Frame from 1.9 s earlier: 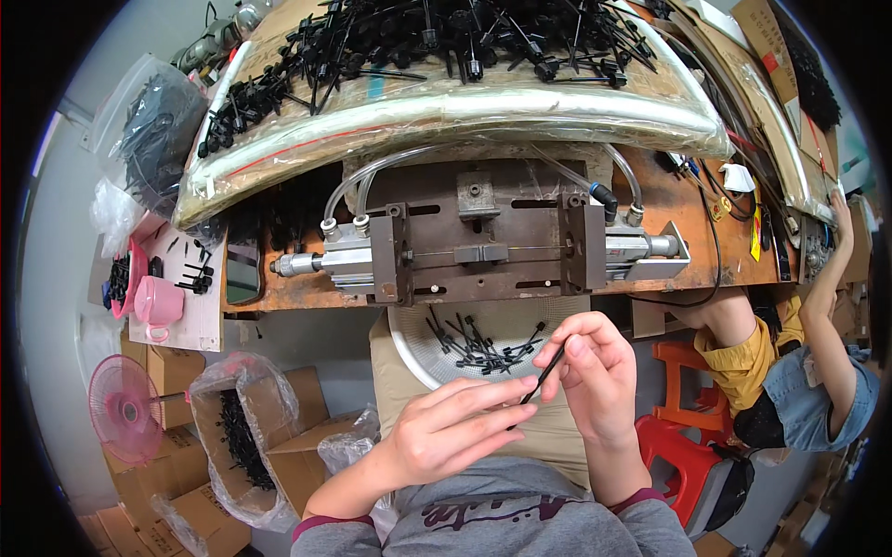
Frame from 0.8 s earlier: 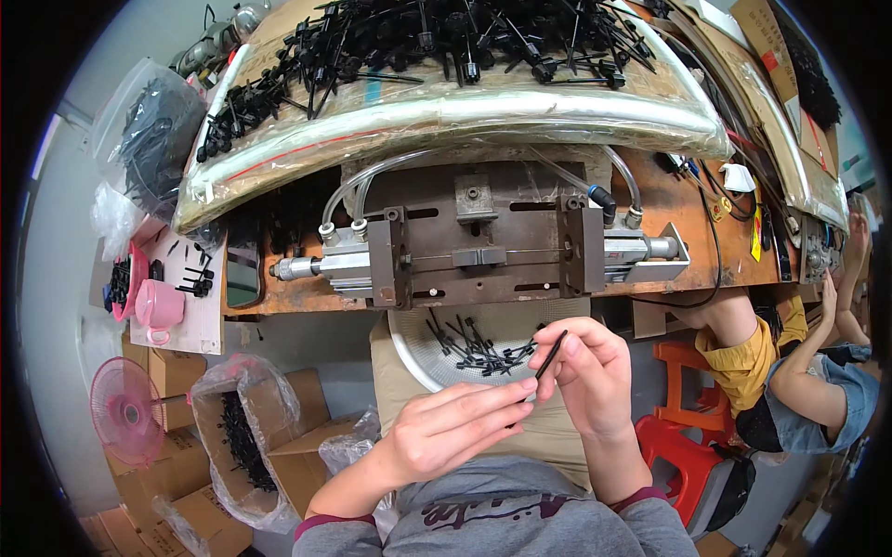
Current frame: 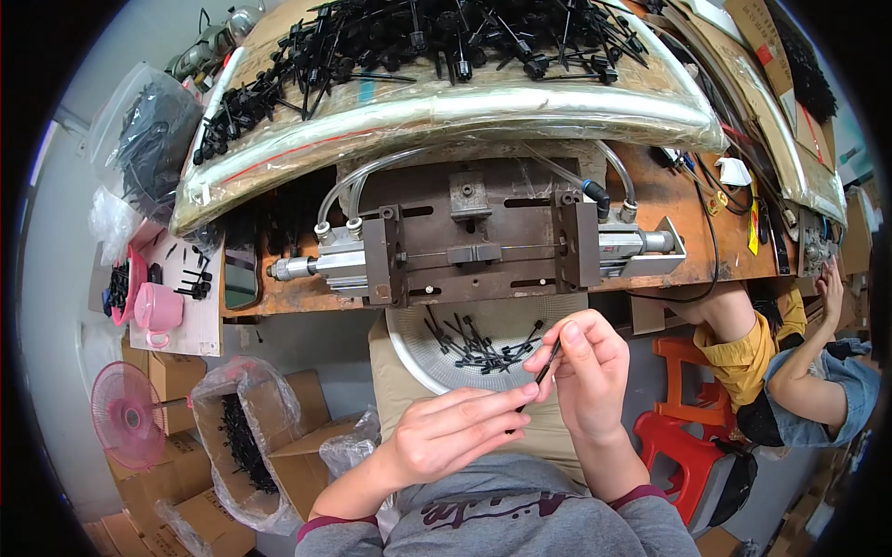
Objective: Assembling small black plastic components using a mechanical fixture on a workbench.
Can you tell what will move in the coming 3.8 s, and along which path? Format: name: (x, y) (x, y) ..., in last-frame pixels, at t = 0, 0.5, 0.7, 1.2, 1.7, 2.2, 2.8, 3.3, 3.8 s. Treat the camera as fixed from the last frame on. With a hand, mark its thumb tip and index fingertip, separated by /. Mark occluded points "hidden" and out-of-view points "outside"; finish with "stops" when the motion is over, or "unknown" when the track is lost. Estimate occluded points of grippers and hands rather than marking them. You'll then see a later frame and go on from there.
black plastic stem with knob: (539, 377) (534, 381) (534, 380) (516, 361) (475, 241) (476, 239) hidden hidden hidden
left hand: (514, 438)/(520, 413) (513, 440)/(516, 414) (515, 439)/(516, 412) (506, 404)/(504, 381) (486, 317)/(483, 299) (486, 318)/(483, 300) (517, 395)/(508, 346) (517, 416)/(519, 363) (518, 416)/(521, 373)
right hand: (571, 326)/(549, 336) (561, 341)/(543, 344) (561, 344)/(543, 345) (526, 357)/(516, 349) (522, 365)/(513, 356) (523, 347)/(517, 336) outside outside outside

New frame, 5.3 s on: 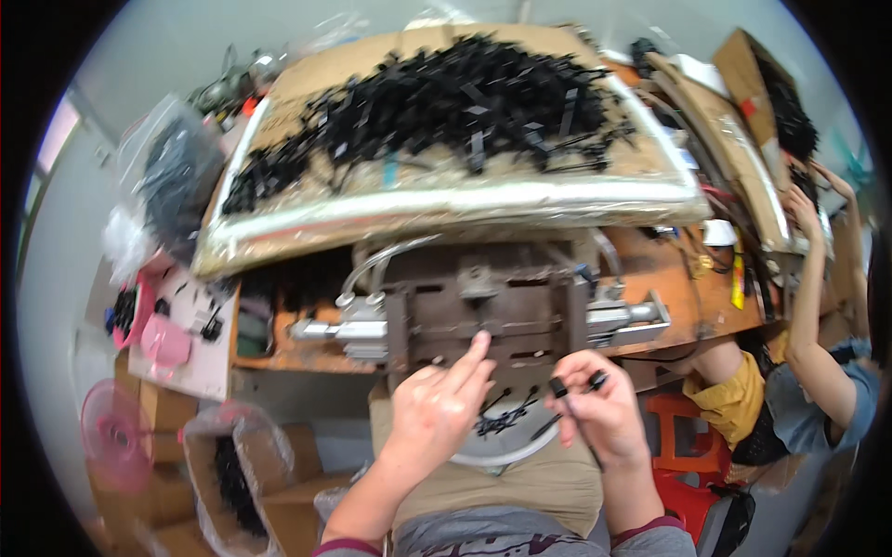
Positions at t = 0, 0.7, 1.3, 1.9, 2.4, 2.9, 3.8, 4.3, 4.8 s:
black plastic stem with knob: (574, 415) (539, 429) (486, 385) (442, 396) (477, 321) (479, 316) hidden hidden hidden
black plastic stem with knob: (578, 397) (533, 455) (571, 409) (562, 416) (576, 415) (525, 394) (512, 396) (516, 430) (520, 433)
left hand: (481, 389)/(483, 369) (509, 444)/(540, 420) (468, 415)/(472, 392) (461, 437)/(445, 409) (480, 390)/(482, 373) (484, 385)/(486, 367) (505, 443)/(507, 400) (507, 472)/(513, 450) (501, 483)/(507, 463)
right hand: (566, 401)/(556, 371) (527, 433)/(515, 408) (571, 405)/(546, 396) (604, 408)/(545, 396) (592, 444)/(576, 400) (517, 437)/(521, 421) (506, 436)/(517, 416) (540, 380)/(519, 380) (547, 378)/(531, 389)

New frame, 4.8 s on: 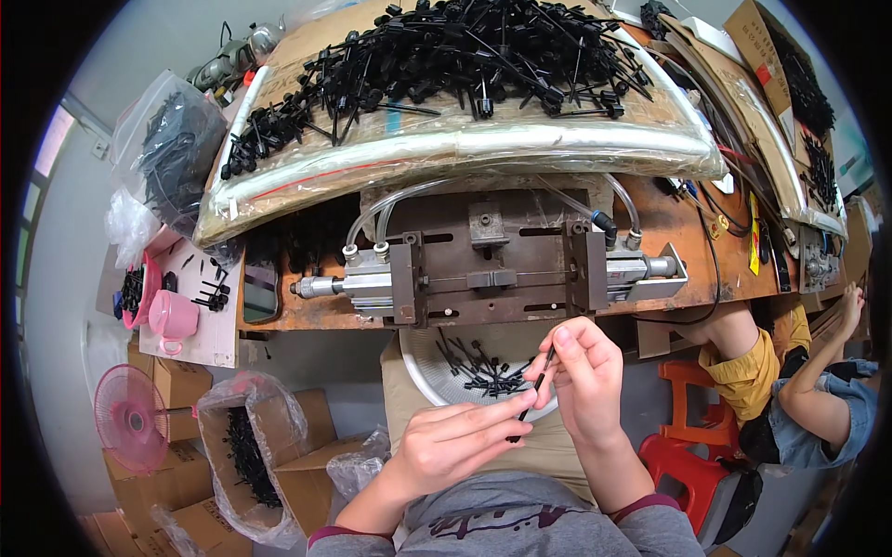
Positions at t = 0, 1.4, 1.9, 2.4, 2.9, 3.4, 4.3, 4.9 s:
black plastic stem with knob: (534, 390) (531, 388) (491, 271) (490, 265) (497, 303) hidden hidden hidden
black plastic stem with knob: hidden hidden hidden hidden (526, 78) (521, 173) (502, 265) (495, 263)
left hand: (513, 445)/(520, 423) (515, 437)/(520, 413) (494, 349)/(495, 329) (496, 339)/(498, 321) (513, 380)/(508, 352) (521, 330)/(506, 288) (499, 340)/(506, 319) (494, 338)/(500, 317)
right hand: (563, 332)/(546, 344) (553, 348)/(541, 352) (535, 368)/(526, 358) (565, 301)/(565, 291) (555, 104)/(561, 82) (553, 205)/(554, 189) (479, 74)/(483, 52) (541, 96)/(536, 74)

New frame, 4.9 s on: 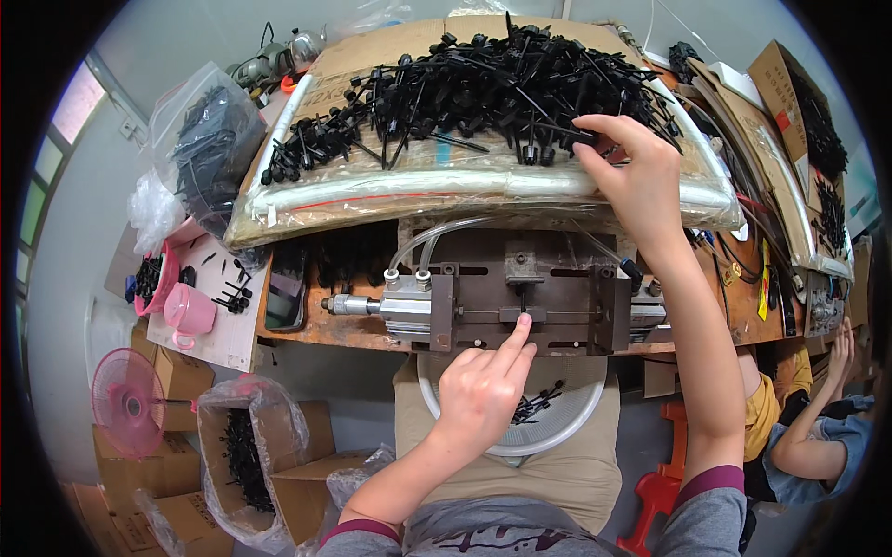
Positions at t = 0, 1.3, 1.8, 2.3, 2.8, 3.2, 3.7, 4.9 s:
black plastic stem with knob: (571, 132) (522, 303) (522, 302) hidden hidden hidden hidden hidden
black plastic stem with knob: hidden hidden (534, 110) (535, 351) (523, 306) (521, 302) (522, 302) hidden
black plastic stem with knob: hidden hidden hidden hidden hidden hidden (632, 132) (637, 346)
right hand: (584, 145)/(582, 123) (547, 107)/(562, 103) (538, 119)/(555, 121) (577, 350)/(580, 337) (558, 141)/(526, 126) (548, 146)/(535, 138) (614, 128)/(611, 128) (626, 337)/(612, 316)

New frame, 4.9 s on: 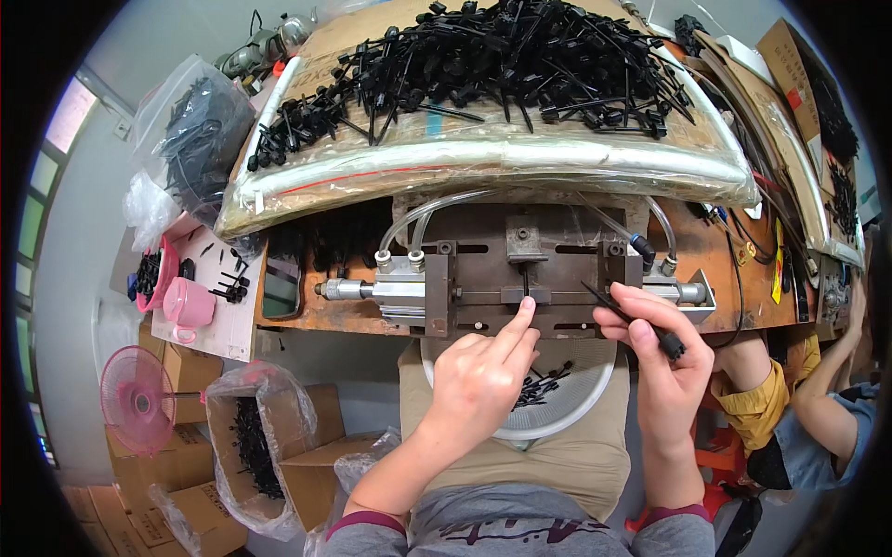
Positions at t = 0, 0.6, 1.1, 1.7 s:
black plastic stem with knob: (627, 317) (538, 320) (528, 282) (527, 326)
black plastic stem with knob: (649, 331) (594, 361) (617, 366) (547, 339)
left hand: (527, 359)/(526, 338) (542, 385)/(548, 356) (523, 356)/(527, 337) (516, 400)/(521, 379)
right hand: (637, 321)/(623, 298) (586, 350)/(573, 318) (591, 405)/(622, 326) (549, 386)/(549, 367)

